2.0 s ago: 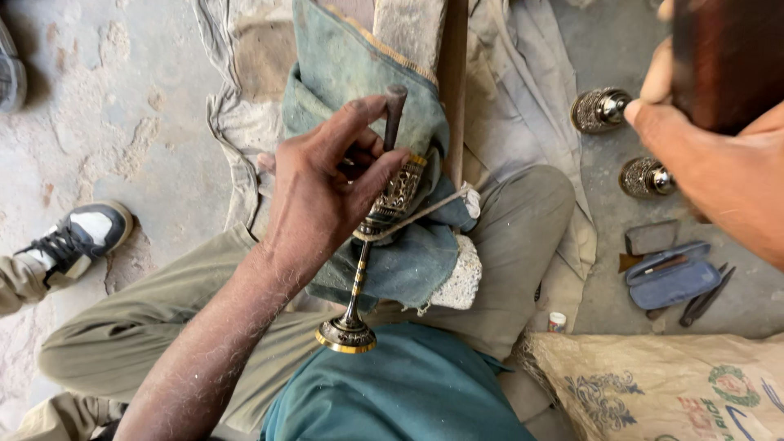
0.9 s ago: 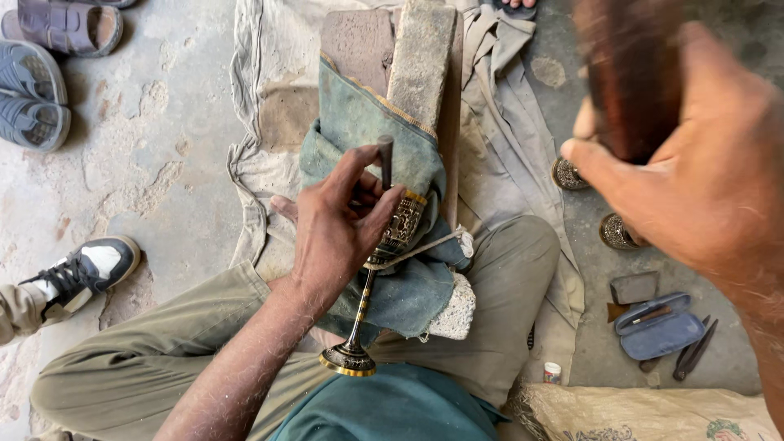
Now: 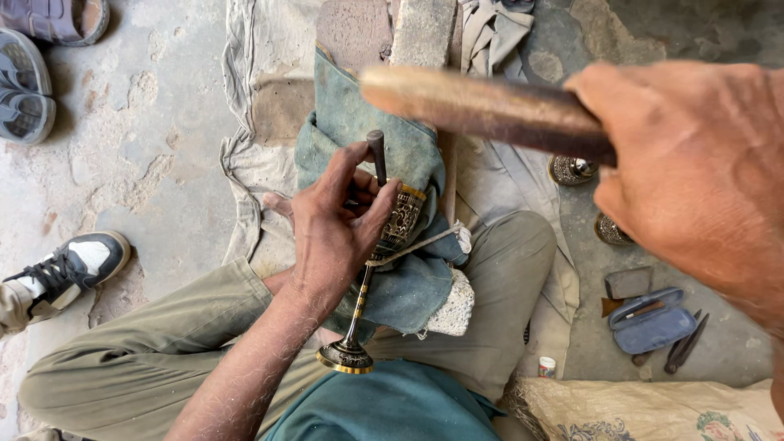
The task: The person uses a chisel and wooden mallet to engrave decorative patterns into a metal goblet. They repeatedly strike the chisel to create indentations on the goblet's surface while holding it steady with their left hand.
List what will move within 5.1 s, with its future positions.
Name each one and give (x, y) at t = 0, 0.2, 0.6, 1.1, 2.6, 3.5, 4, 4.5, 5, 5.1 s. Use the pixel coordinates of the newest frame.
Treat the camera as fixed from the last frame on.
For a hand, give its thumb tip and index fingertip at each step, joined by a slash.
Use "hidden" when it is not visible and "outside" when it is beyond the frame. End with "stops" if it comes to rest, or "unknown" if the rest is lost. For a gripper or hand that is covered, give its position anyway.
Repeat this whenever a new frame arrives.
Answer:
metal chisel: (379, 159) (380, 158) (382, 162) (377, 166) (352, 173) (379, 398) (435, 381) (385, 208) (436, 225) (444, 224)
wooden stick mallet: (508, 113) (635, 56) (501, 129) (494, 99) (505, 137) (517, 299) (515, 295) (551, 305) (581, 317) (593, 314)
engraved metal goblet: (372, 258) (372, 258) (372, 258) (372, 258) (372, 258) (386, 283) (393, 272) (401, 266) stops
left hand: (395, 185)/(374, 148) (397, 187)/(375, 151) (394, 185)/(378, 150) (393, 187)/(378, 149) (385, 187)/(361, 148) (392, 391)/(387, 374) (399, 396)/(421, 367) (391, 243)/(384, 214) (422, 240)/(464, 209) (423, 240)/(465, 212)
right hand: (601, 153)/(590, 113) (584, 115)/(592, 63) (590, 161)/(594, 122) (568, 160)/(572, 112) (611, 196)/(618, 165) (494, 314)/(500, 300) (493, 310)/(499, 299) (522, 345)/(538, 313) (513, 357)/(537, 332) (515, 349)/(540, 330)

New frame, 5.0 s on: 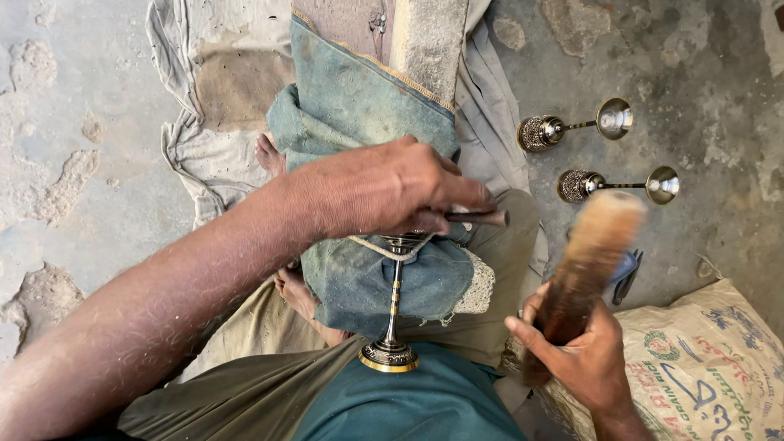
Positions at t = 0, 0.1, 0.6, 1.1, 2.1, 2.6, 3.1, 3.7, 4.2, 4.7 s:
metal chisel: (468, 218) (472, 214) (475, 218) (469, 211) (466, 212) (463, 214) (463, 216) (408, 132) (402, 133) (406, 123)
wooden stick mallet: (582, 282) (596, 279) (607, 267) (675, 288) (571, 272) (635, 280) (570, 279) (651, 217) (653, 54) (603, 60)
left hand: (454, 235)/(497, 199) (452, 233)/(493, 200) (448, 236)/(499, 208) (456, 232)/(496, 197) (446, 232)/(489, 196) (446, 234)/(491, 199) (440, 235)/(489, 203) (411, 174)/(407, 127) (408, 173)/(404, 113) (410, 166)/(398, 118)
right hand: (522, 325)/(542, 299) (526, 318)/(548, 299) (538, 309)/(562, 294) (569, 318)/(598, 297) (555, 322)/(579, 294) (554, 319)/(581, 297) (561, 327)/(588, 300) (593, 290)/(621, 243) (586, 136)/(610, 70) (594, 159)/(562, 98)

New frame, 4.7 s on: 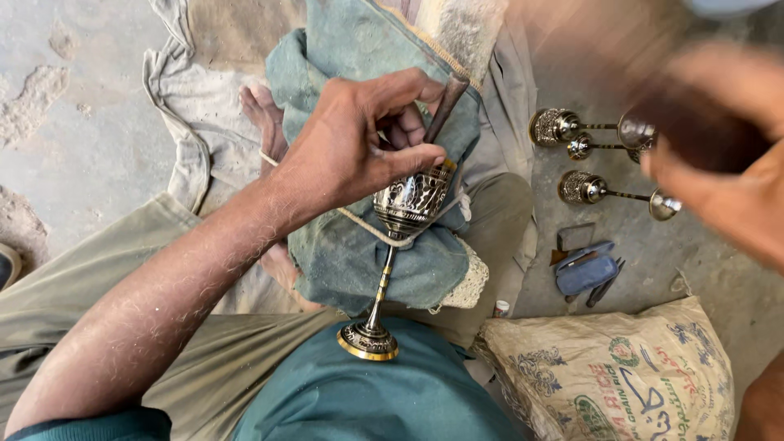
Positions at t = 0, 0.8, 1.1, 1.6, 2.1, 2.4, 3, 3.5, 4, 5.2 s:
metal chisel: (442, 113) (486, 187) (488, 191) (484, 187) (480, 181) (480, 182) (479, 176) (478, 173) (471, 162) (465, 160)
wooden stick mallet: (668, 80) (609, 216) (589, 217) (652, 189) (653, 177) (708, 203) (604, 187) (645, 178) (714, 185) (718, 148)
left hand: (439, 161)/(435, 105) (468, 219)/(503, 170) (461, 222)/(500, 175) (461, 216)/(491, 168) (455, 212)/(484, 163) (460, 212)/(490, 162) (455, 207)/(483, 158) (454, 207)/(479, 159) (449, 203)/(474, 142) (444, 200)/(472, 143)
right hand: (632, 181)/(614, 112) (583, 267)/(601, 234) (598, 266)/(617, 235) (601, 256)/(627, 220) (606, 241)/(625, 215) (613, 238)/(637, 214) (619, 224)/(644, 196) (625, 234)/(643, 204) (621, 224)/(650, 186) (624, 217)/(649, 185)

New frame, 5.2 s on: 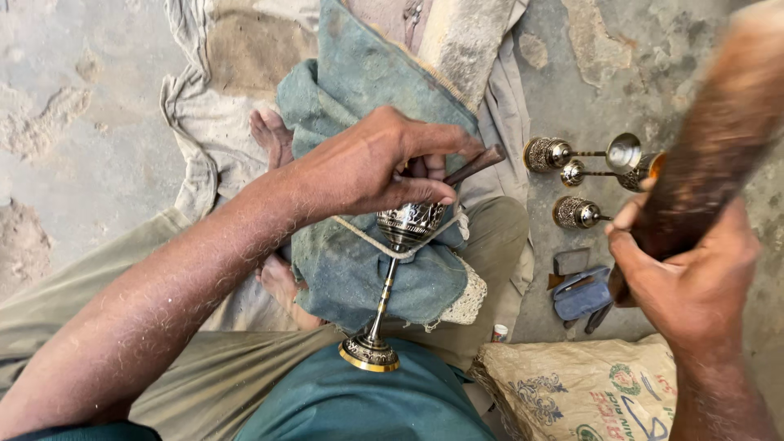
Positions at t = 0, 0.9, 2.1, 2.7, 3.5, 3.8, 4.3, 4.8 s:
metal chisel: (472, 167) (466, 164) (454, 147) (453, 135) (453, 152) (452, 149) (445, 149) (436, 150)
wooden stick mallet: (698, 165) (689, 152) (711, 168) (717, 150) (720, 119) (599, 138) (597, 163) (601, 141)
left hand: (451, 204)/(479, 152) (448, 196)/(477, 149) (437, 186)/(457, 136) (443, 181)/(452, 126) (437, 192)/(461, 137) (438, 190)/(456, 138) (432, 187)/(452, 134) (422, 188)/(444, 137)
right hand: (615, 227)/(638, 198) (613, 231)/(637, 195) (622, 202)/(641, 165) (623, 199)/(652, 157) (625, 203)/(647, 168) (614, 216)/(621, 176) (623, 207)/(632, 179) (624, 201)/(644, 160)

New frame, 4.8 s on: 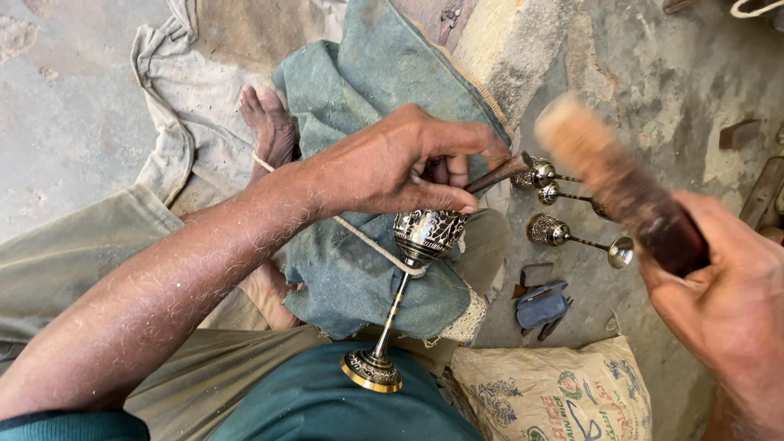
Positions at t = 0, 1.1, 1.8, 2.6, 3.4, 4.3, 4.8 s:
metal chisel: (496, 175) (489, 161) (495, 156) (492, 157) (460, 156) (372, 292) (469, 221)
wooden stick mallet: (625, 186) (614, 185) (681, 134) (727, 168) (584, 168) outside (525, 334)
engraved metal goblet: (413, 261) (413, 261) (413, 261) (413, 261) (413, 261) (433, 266) (417, 267)
left hand: (473, 210)/(506, 163) (471, 202)/(468, 164) (473, 200)/(500, 145) (473, 195)/(497, 147) (468, 193)/(478, 150) (388, 301)/(370, 275) (469, 256)/(487, 220)
right hand: (635, 245)/(660, 212) (646, 238)/(660, 196) (655, 227)/(660, 191) (650, 230)/(667, 209) (624, 237)/(634, 197) (411, 399)/(427, 397) (470, 382)/(488, 350)

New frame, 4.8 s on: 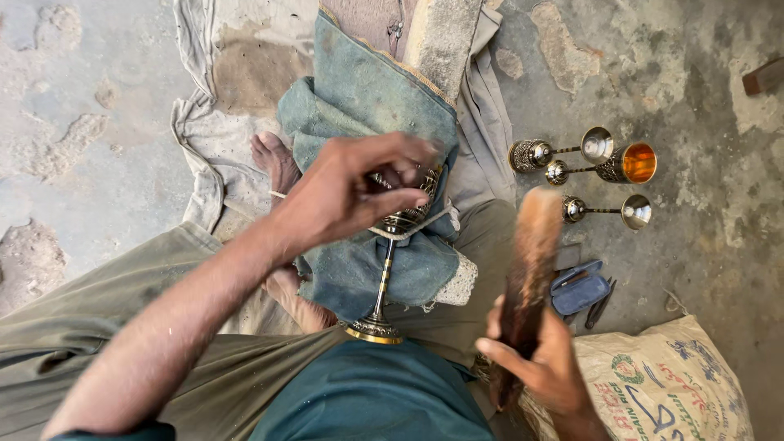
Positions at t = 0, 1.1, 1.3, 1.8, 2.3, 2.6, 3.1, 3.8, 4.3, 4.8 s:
metal chisel: (410, 172) (453, 198) (454, 190) (448, 193) (444, 188) (444, 188) (444, 188) (427, 127) stops
wooden stick mallet: (527, 292) (561, 260) (579, 256) (549, 254) (557, 245) (637, 232) (587, 243) (651, 223) (620, 95) (545, 112)
left hand: (419, 203)/(426, 168) (427, 215)/(472, 188) (433, 210)/(469, 183) (429, 212)/(463, 181) (428, 208)/(458, 175) (427, 208)/(459, 177) (425, 209)/(459, 177) (424, 164)/(427, 123) (426, 166)/(434, 121) (423, 162)/(424, 122)
right hand: (480, 348)/(494, 315) (533, 298)/(565, 280) (521, 293)/(543, 273) (538, 306)/(563, 288) (545, 298)/(570, 277) (554, 262)/(573, 255) (552, 292)/(572, 261) (606, 235)/(651, 176) (581, 171)/(600, 127) (561, 183)/(571, 119)

